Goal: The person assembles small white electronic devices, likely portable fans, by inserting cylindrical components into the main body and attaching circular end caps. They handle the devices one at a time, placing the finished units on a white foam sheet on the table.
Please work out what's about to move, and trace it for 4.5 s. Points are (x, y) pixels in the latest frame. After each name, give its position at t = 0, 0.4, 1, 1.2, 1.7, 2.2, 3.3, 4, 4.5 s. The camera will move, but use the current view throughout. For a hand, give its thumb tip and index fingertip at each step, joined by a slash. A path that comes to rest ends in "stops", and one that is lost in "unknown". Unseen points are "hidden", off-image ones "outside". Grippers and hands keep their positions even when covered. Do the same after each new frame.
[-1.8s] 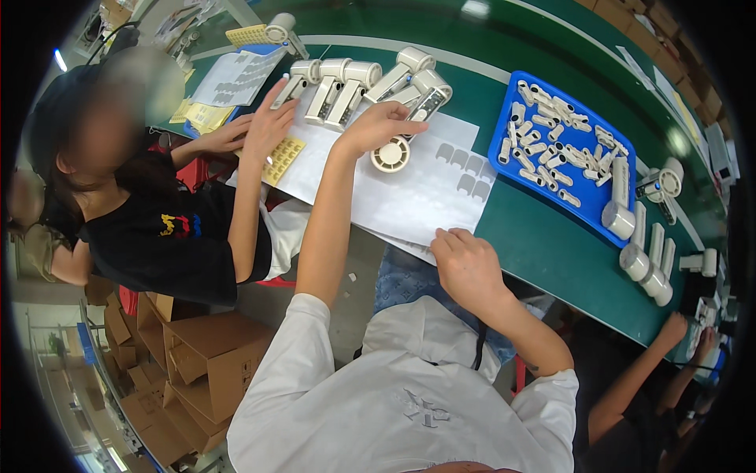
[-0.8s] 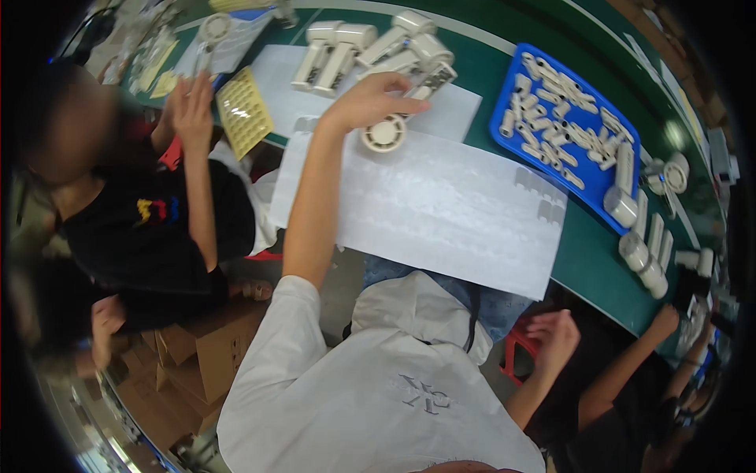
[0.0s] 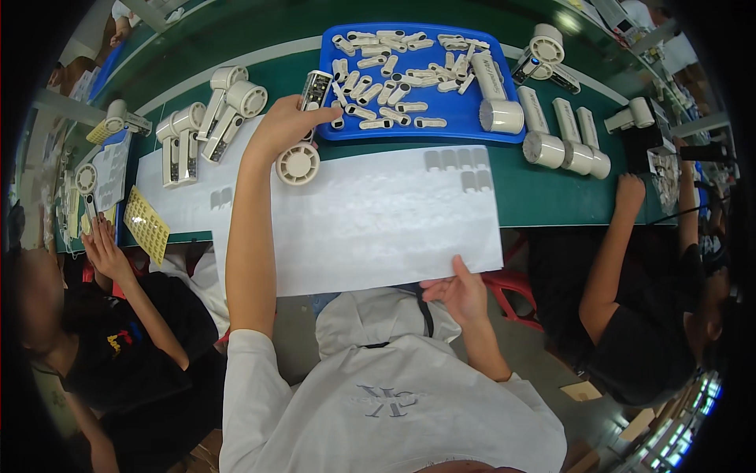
white handheld fan: (305, 132) (315, 132) (312, 136) (308, 136) (301, 141) (298, 147) (301, 117) (309, 121) (311, 130)
nearly empty white sticker backing sheets: (378, 219) (413, 201) (425, 192) (419, 199) (427, 196) (430, 197) (423, 199) stops
left hand: (337, 114)/(318, 121) (346, 118)/(328, 116) (350, 122)/(333, 119) (344, 126)/(328, 127) (334, 134)/(320, 132) (332, 134)/(318, 133) (341, 106)/(325, 112) (344, 99)/(333, 110) (343, 104)/(330, 118)
right hand: (459, 254)/(432, 257) (516, 252)/(498, 243) (538, 233)/(523, 229) (538, 231)/(519, 234) (532, 225)/(518, 250) (542, 222)/(534, 246) (424, 250)/(411, 220) (421, 262)/(404, 234) (498, 149)/(496, 101)

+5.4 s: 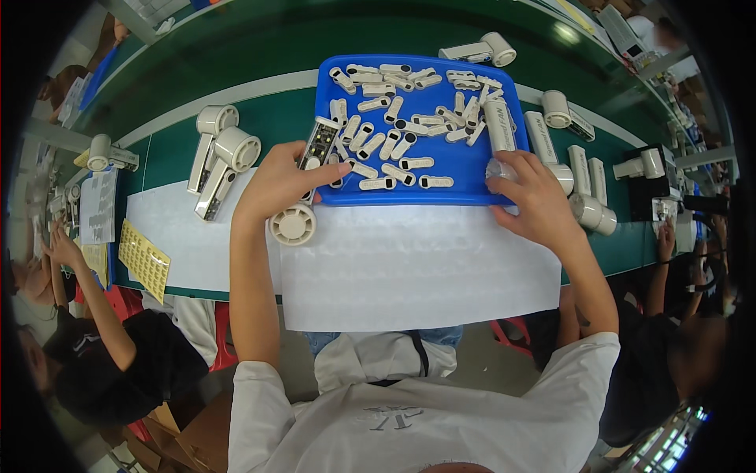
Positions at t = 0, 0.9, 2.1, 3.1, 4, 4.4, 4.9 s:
white handheld fan: (306, 187) (281, 284) (270, 307) (253, 332) (273, 297) (270, 278) (367, 271)
white handheld fan: (484, 50) (533, 40) (542, 69) (551, 71) stops
left hand: (349, 170)/(327, 173) (312, 308)/(308, 257) (297, 302)/(278, 268) (289, 340)/(268, 323) (310, 301)/(294, 270) (308, 275)/(294, 253) (379, 281)/(388, 263)
right hand: (500, 205)/(496, 182) (539, 45)/(536, 14) (541, 114)/(534, 85) (324, 201)/(318, 193) (323, 233)/(319, 216) (325, 239)/(321, 223) (456, 275)/(477, 217)

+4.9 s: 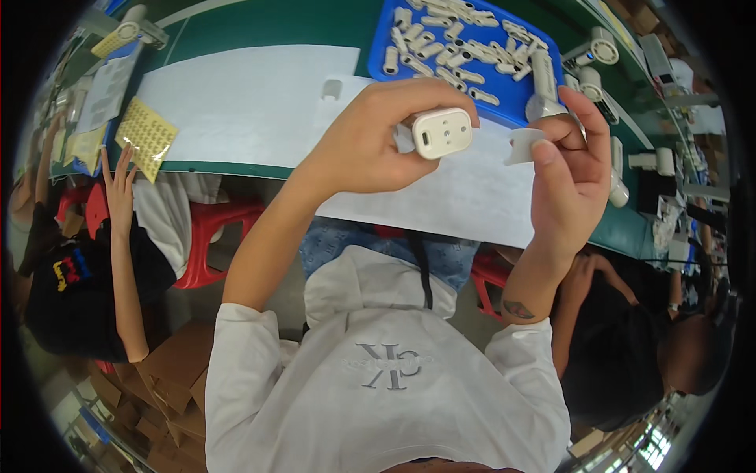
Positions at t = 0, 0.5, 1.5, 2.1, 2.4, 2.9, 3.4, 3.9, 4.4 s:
white handheld fan: (435, 132) (457, 156) (454, 155) stops
left hand: (442, 150)/(463, 123) (470, 174)/(475, 145) (479, 180)/(479, 150) (481, 178)/(476, 147) (481, 178)/(476, 148) (480, 179)/(476, 148) (479, 177)/(477, 143) stops
right hand: (533, 143)/(555, 96) (487, 165)/(523, 107) (482, 162)/(517, 101) (477, 159)/(513, 100) (478, 158)/(513, 101) (493, 167)/(536, 118) (482, 158)/(518, 105) (480, 157)/(518, 103) (476, 155)/(513, 103)

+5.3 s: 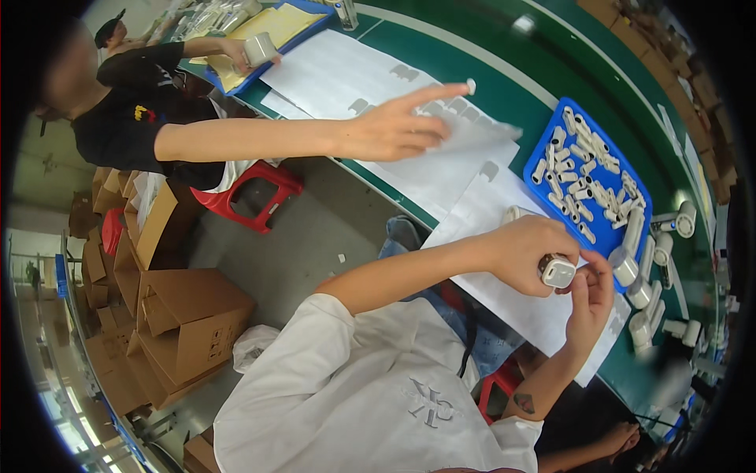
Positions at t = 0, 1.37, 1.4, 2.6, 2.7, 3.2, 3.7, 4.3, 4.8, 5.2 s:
white handheld fan: (546, 260) (301, 62) stops
nearly empty white sticker backing sheets: (526, 278) (526, 278) (526, 278) (550, 313) (555, 315) (554, 306) (559, 297) (536, 297) (549, 295) (542, 278)
sheet of gray stickers: (413, 136) (413, 136) (413, 136) (410, 147) (409, 149) (415, 158) (421, 157) (430, 144) stops
left hand: (547, 283)/(561, 268) (380, 138)/(387, 108) (395, 133)/(404, 102) (473, 92)/(439, 89) (476, 90)/(444, 89) (469, 120)/(444, 109) (474, 110)/(442, 105) (447, 178)/(436, 174) (457, 273)/(484, 254) (478, 245)/(480, 199)
right hand: (575, 274)/(583, 251) (497, 342)/(469, 343) (499, 334)/(470, 338) (535, 360)/(531, 326) (538, 361)/(535, 327) (541, 360)/(541, 326) (542, 349)/(537, 309) (498, 329)/(490, 301) (518, 332)/(513, 298) (499, 301)/(479, 288)

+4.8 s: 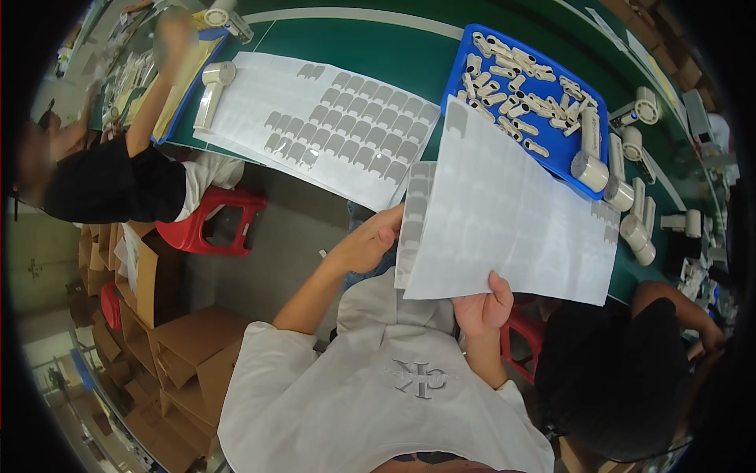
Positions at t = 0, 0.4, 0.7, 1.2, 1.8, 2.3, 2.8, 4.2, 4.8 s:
nearly empty white sticker backing sheets: (510, 225) (503, 209) (501, 221) (499, 224) (503, 221) (497, 208) stops
white handheld fan: (589, 156) (589, 156) (589, 156) (589, 156) (589, 156) (589, 156) (587, 149) (506, 193) (499, 198)
left hand: (388, 231)/(429, 204) (415, 197)/(407, 153) (390, 183)/(388, 147) (435, 123)/(430, 94) (437, 127)/(437, 99) (440, 124)/(440, 100) (444, 126)/(447, 102) (477, 302)/(496, 269) (477, 303)/(494, 270)
right hand: (494, 272)/(476, 239) (465, 247)/(442, 240) (468, 252)/(444, 259) (488, 250)/(465, 258) (492, 242)/(463, 262) (480, 264)/(459, 287) (583, 139)/(600, 125) (525, 227)/(537, 194) (529, 229)/(530, 209)

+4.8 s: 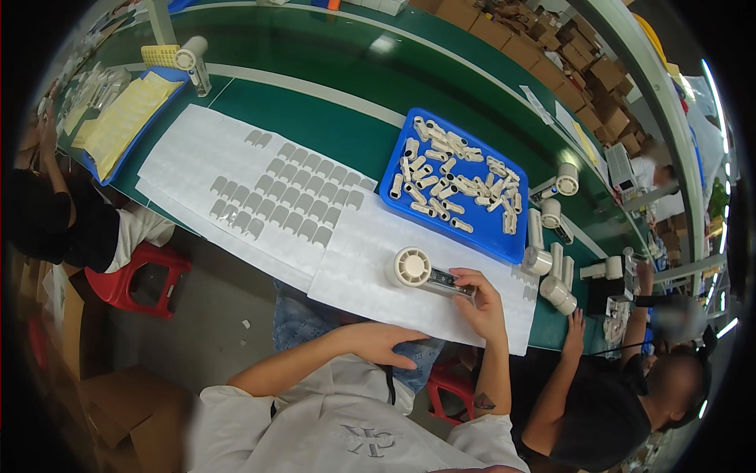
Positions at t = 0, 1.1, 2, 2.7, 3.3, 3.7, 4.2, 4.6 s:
white handheld fan: (428, 274) hidden hidden (467, 267) (467, 267) (467, 267) (454, 275) (426, 257)
small white cover piece with black end: hidden hidden hidden hidden (475, 219) (472, 268) (466, 266) (441, 264)
left hand: (412, 369)/(424, 338) (287, 189)/(253, 48) (450, 295)/(473, 227) (348, 168)/(381, 36) (427, 228)/(449, 125) (467, 281)/(476, 255) (431, 286)/(445, 256) (399, 265)/(423, 249)

